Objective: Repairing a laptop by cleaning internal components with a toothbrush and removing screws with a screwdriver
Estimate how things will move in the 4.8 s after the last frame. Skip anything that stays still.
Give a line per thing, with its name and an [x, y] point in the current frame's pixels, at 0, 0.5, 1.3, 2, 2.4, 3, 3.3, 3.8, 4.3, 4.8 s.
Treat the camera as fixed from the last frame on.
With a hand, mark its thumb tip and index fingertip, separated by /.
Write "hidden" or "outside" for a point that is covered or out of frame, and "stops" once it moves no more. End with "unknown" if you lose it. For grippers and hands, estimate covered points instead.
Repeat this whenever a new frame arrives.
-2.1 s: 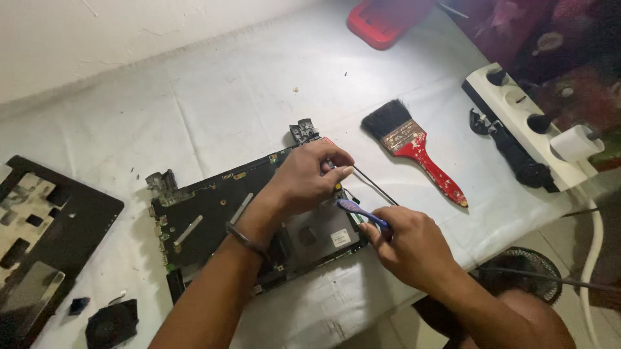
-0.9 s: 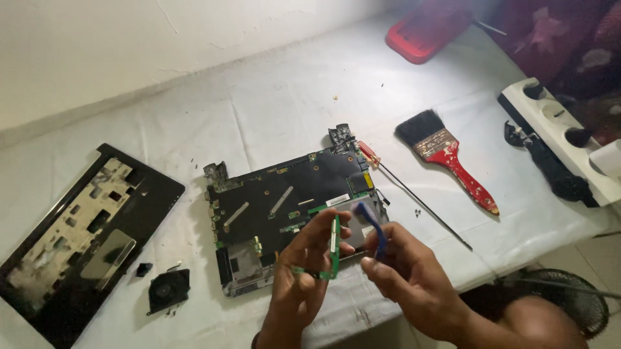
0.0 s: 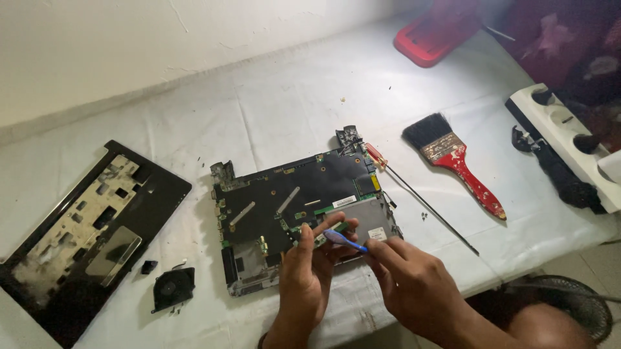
blue toothbrush: [366, 250] [364, 251] [378, 251] [390, 241] [382, 246] [383, 246] [369, 251] [379, 245] stops
left hand: [304, 229]/[344, 218] [305, 225]/[347, 225] [305, 225]/[349, 238] [306, 227]/[350, 233] [307, 227]/[350, 232] [311, 232]/[349, 229] [308, 236]/[341, 221] [315, 248]/[338, 221] [319, 250]/[342, 223] [307, 255]/[340, 223]
right hand: [373, 261]/[364, 246] [386, 248]/[371, 240] [401, 242]/[378, 239] [404, 241]/[390, 231] [400, 244]/[386, 236] [393, 254]/[378, 234] [375, 260]/[364, 244] [384, 252]/[373, 234] stops

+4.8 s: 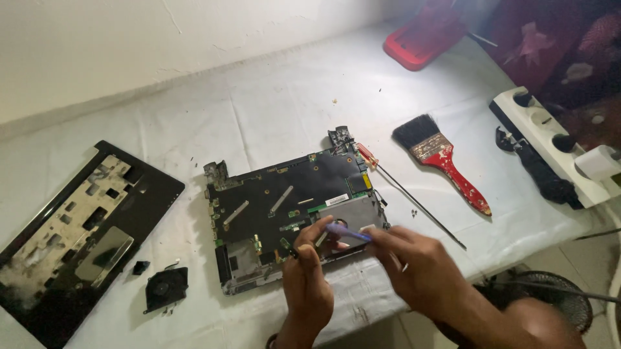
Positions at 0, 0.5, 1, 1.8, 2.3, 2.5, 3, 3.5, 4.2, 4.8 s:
blue toothbrush: [370, 238] [370, 238] [374, 229] [382, 247] [378, 244] [378, 237] [381, 230] [368, 234] [384, 218] [388, 211]
small green L-shaped circuit board: [320, 238] [319, 238] [320, 234] [330, 233] [333, 230] [339, 235] [349, 240] [346, 241] [337, 234] [337, 232]
left hand: [301, 251]/[333, 221] [297, 245]/[333, 224] [293, 241]/[331, 219] [339, 243]/[351, 240] [332, 240]/[351, 230] [338, 241]/[356, 243] [349, 246]/[362, 236] [345, 244]/[355, 239] [338, 238]/[349, 238] [340, 240]/[350, 243]
right hand: [374, 248]/[363, 231] [375, 247]/[363, 231] [375, 238]/[367, 218] [357, 258]/[354, 255] [381, 254]/[372, 236] [387, 247]/[375, 229] [385, 239]/[379, 222] [373, 244]/[366, 228] [384, 228]/[381, 209] [389, 221]/[385, 206]

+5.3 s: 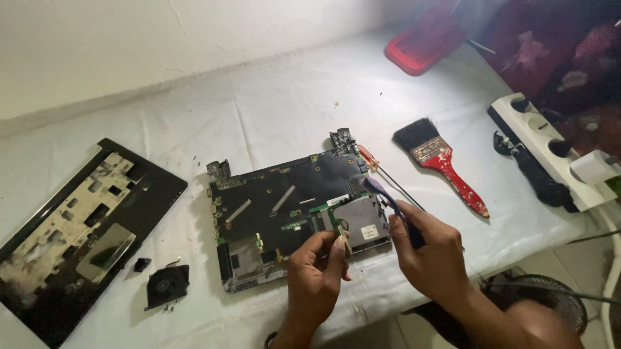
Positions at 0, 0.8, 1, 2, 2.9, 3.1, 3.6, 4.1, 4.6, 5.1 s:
blue toothbrush: [399, 212] [377, 231] [385, 221] [374, 251] [391, 210] [381, 226] [388, 215] [415, 199] [409, 199] [394, 203]
small green L-shaped circuit board: [341, 231] [339, 224] [338, 220] [330, 220] [349, 221] [344, 222] [353, 225] [358, 216] [361, 220] [346, 205]
left hand: [342, 240]/[352, 242] [340, 241]/[349, 238] [337, 239]/[349, 230] [353, 224]/[366, 227] [355, 244]/[352, 265] [348, 245]/[349, 263] [349, 241]/[329, 262] [372, 253]/[358, 208] [378, 259]/[362, 208] [361, 243]/[340, 204]
right hand: [393, 219]/[390, 205] [377, 242]/[371, 224] [384, 233]/[378, 212] [355, 251]/[352, 259] [392, 221]/[389, 206] [380, 235]/[374, 222] [358, 226]/[362, 223] [394, 199]/[385, 200] [393, 200]/[387, 202] [392, 210]/[382, 208]

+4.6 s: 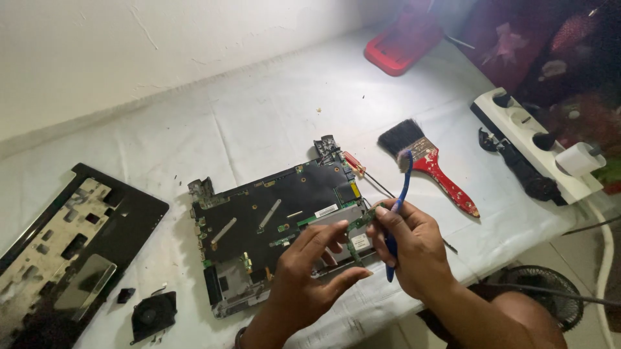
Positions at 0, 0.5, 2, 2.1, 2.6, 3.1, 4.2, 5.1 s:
blue toothbrush: [397, 206] [381, 212] [355, 242] [359, 237] [367, 249] [358, 248] [354, 229] [364, 214]
small green L-shaped circuit board: [350, 231] [332, 219] [324, 233] [323, 230] [319, 219] [320, 218] [311, 212] [313, 208]
left hand: [368, 274]/[348, 222] [350, 258]/[326, 218] [330, 245]/[319, 208] [329, 249]/[321, 210] [330, 247]/[317, 206] [335, 252]/[320, 210] [304, 227]/[304, 213] [305, 226]/[304, 213]
right hand: [381, 209]/[375, 210] [380, 220]/[370, 217] [353, 251]/[346, 255] [358, 245]/[351, 247] [368, 260]/[360, 261] [354, 258]/[356, 265] [353, 239]/[349, 231] [363, 226]/[358, 218]

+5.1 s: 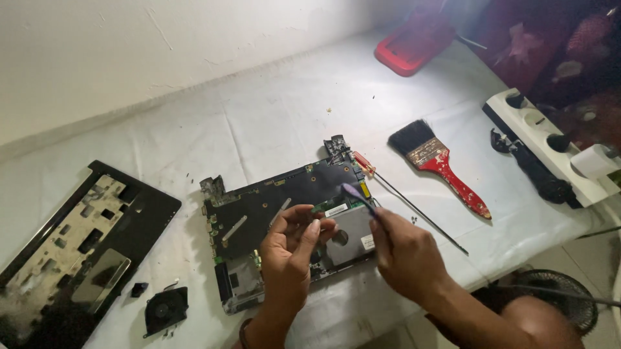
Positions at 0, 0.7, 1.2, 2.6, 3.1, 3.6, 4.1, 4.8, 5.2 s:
blue toothbrush: [374, 213] [385, 229] [367, 242] [399, 205] [403, 204] [392, 226] [391, 230] [416, 192] [405, 212]
small green L-shaped circuit board: [323, 207] [320, 211] [330, 220] [358, 224] [362, 227] [360, 227] [359, 221] [366, 228] [359, 236]
left hand: [315, 225]/[314, 212] [334, 232]/[330, 213] [328, 226]/[332, 228] [334, 237]/[341, 243] [338, 240]/[343, 247] [336, 237]/[342, 245] [338, 236]/[341, 246] [342, 242]/[345, 251] [352, 249]/[352, 238]
right hand: [373, 226]/[368, 218] [363, 231]/[366, 239] [362, 250]/[347, 235] [399, 215]/[393, 204] [401, 214]/[401, 210] [394, 236]/[385, 229] [391, 238]/[396, 255] [418, 201]/[417, 205] [381, 220]/[376, 225]

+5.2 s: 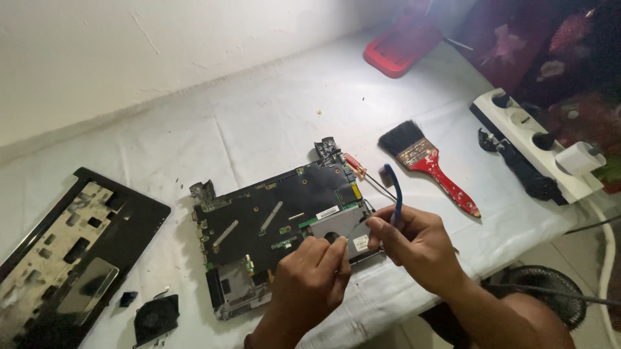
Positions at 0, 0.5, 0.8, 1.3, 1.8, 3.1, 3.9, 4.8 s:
blue toothbrush: [397, 213] [407, 208] [409, 214] [383, 231] [352, 256] [363, 243] [369, 242] [359, 245]
small green L-shaped circuit board: [351, 238] [355, 243] [362, 255] [341, 252] [315, 246] [321, 246] [296, 226] [291, 226]
left hand: [345, 252]/[345, 241] [374, 276]/[346, 229] [376, 300]/[354, 223] [347, 289]/[347, 222] [306, 271]/[327, 215] [315, 269]/[330, 214] [278, 237]/[313, 206] [272, 235]/[304, 203]
right hand: [373, 222]/[369, 227] [389, 214]/[384, 227] [390, 221]/[389, 232] [366, 235]/[356, 248] [349, 273]/[342, 272] [362, 256]/[355, 256] [371, 256]/[362, 249] [361, 258]/[347, 246]

